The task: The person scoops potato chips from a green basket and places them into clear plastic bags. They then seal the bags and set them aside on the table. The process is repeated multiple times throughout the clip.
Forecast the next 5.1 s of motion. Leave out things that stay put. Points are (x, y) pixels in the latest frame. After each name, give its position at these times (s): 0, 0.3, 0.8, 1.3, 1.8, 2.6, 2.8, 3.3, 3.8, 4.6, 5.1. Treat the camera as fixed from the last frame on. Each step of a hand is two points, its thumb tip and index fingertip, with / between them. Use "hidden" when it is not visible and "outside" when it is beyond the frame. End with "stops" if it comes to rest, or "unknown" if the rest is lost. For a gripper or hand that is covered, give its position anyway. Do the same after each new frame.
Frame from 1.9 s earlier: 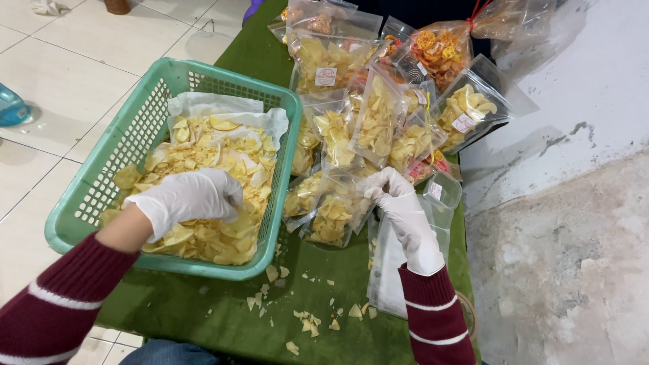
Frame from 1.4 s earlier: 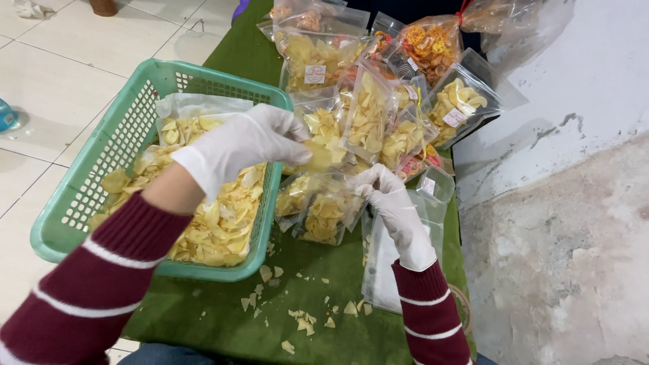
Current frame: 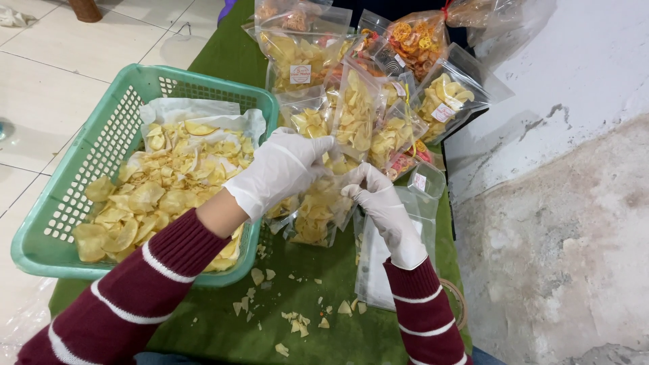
clear zip bag of potato chips: (317, 210) (318, 209) (325, 202) (331, 198) (321, 210) (334, 168) (350, 159) (346, 159) (331, 180) (330, 197) (334, 197)
left hand: (324, 173)/(325, 160) (326, 172)/(330, 166) (331, 181)/(323, 165) (328, 183)/(335, 174) (334, 168)/(334, 160) (350, 190)/(329, 156) (336, 178)/(324, 171) (316, 165)/(312, 169) (313, 162)/(313, 165) (354, 192)/(343, 160) (327, 176)/(338, 170)
right hand: (341, 191)/(346, 186) (341, 192)/(347, 187) (349, 179)/(355, 176) (347, 186)/(354, 185) (346, 178)/(349, 170) (340, 198)/(349, 181) (353, 188)/(365, 181) (353, 188)/(362, 180) (338, 195)/(347, 176) (342, 183)/(347, 166) (350, 178)/(355, 173)

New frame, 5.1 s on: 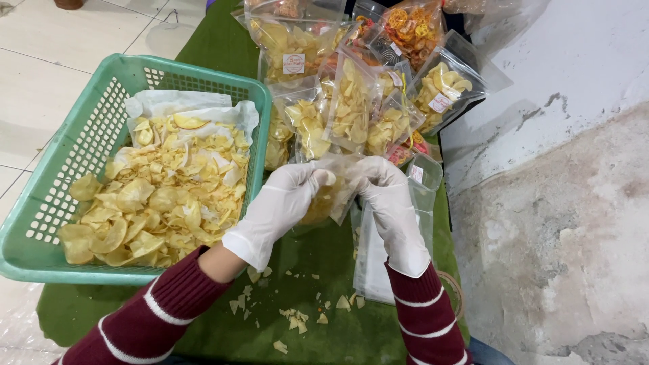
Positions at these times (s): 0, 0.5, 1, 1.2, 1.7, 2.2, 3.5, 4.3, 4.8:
clear zip bag of potato chips: (331, 193) (330, 195) (328, 200) (322, 211) (325, 200) (322, 202) stops
left hand: (323, 171)/(335, 165) (322, 172)/(335, 168) (336, 184)/(334, 162) (346, 197)/(337, 170) (297, 141)/(278, 102) (188, 217)/(195, 197) (267, 157)/(269, 150) (196, 215)/(195, 199) (192, 206)/(200, 190)
right hand: (347, 174)/(352, 168) (343, 182)/(353, 174) (341, 179)/(349, 175) (343, 177)/(348, 173) (341, 182)/(342, 176) (350, 185)/(346, 176) (346, 191)/(342, 181) stops

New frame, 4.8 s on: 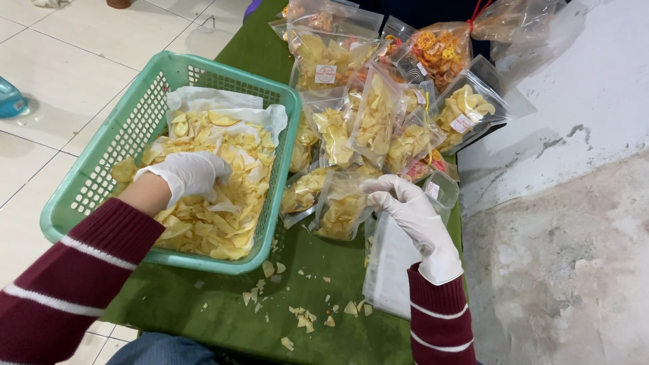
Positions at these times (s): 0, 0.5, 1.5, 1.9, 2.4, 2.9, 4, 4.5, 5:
handful of potato chips: (223, 185) (220, 161) (359, 180) hidden hidden hidden hidden hidden hidden
handful of potato chips: hidden hidden hidden hidden hidden hidden hidden (219, 97) (352, 153)
left hand: (215, 198)/(224, 183) (219, 166)/(219, 158) (363, 169)/(360, 169) (275, 165)/(278, 157) (225, 209)/(228, 197) (221, 132)/(216, 107) (224, 114)/(226, 120) (219, 103)/(216, 104) (352, 148)/(349, 148)

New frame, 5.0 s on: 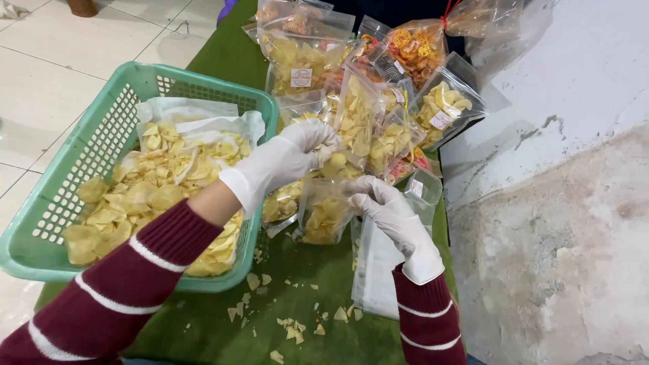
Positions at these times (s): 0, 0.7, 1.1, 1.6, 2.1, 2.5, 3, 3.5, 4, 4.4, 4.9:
clear zip bag of potato chips: (324, 211) (329, 214) (325, 219) (332, 223) (330, 226) (328, 230) (335, 226) (348, 189) stops
handful of potato chips: (332, 159) (337, 185) hidden hidden hidden hidden hidden hidden hidden hidden hidden
left hand: (331, 154)/(328, 154) (337, 182)/(331, 183) (320, 191)/(327, 174) (330, 198)/(337, 188) (327, 200)/(339, 191) (333, 202)/(342, 195) (359, 249)/(350, 193) (337, 179)/(340, 162) (321, 186)/(328, 172) (327, 185)/(335, 171) (328, 180)/(342, 179)
right hand: (349, 197)/(344, 188) (343, 204)/(346, 172) (345, 207)/(343, 189) (349, 209)/(360, 218) (350, 214)/(346, 208) (338, 229)/(338, 221) (365, 187)/(378, 171) (360, 200)/(365, 192) (359, 201)/(366, 196) (357, 206)/(364, 197) (367, 185)/(373, 175)

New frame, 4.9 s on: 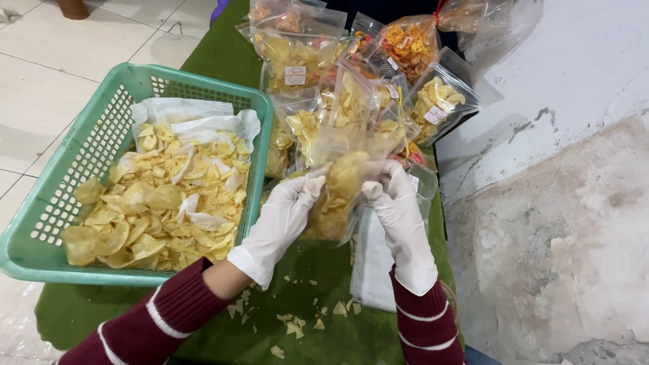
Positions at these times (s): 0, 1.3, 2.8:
clear zip bag of potato chips: (340, 186) (336, 203) (336, 214)
left hand: (322, 176)/(336, 175) (322, 180)/(339, 174) (332, 198)/(342, 201)
right hand: (362, 180)/(368, 170) (356, 179)/(374, 151) (361, 209)/(353, 212)

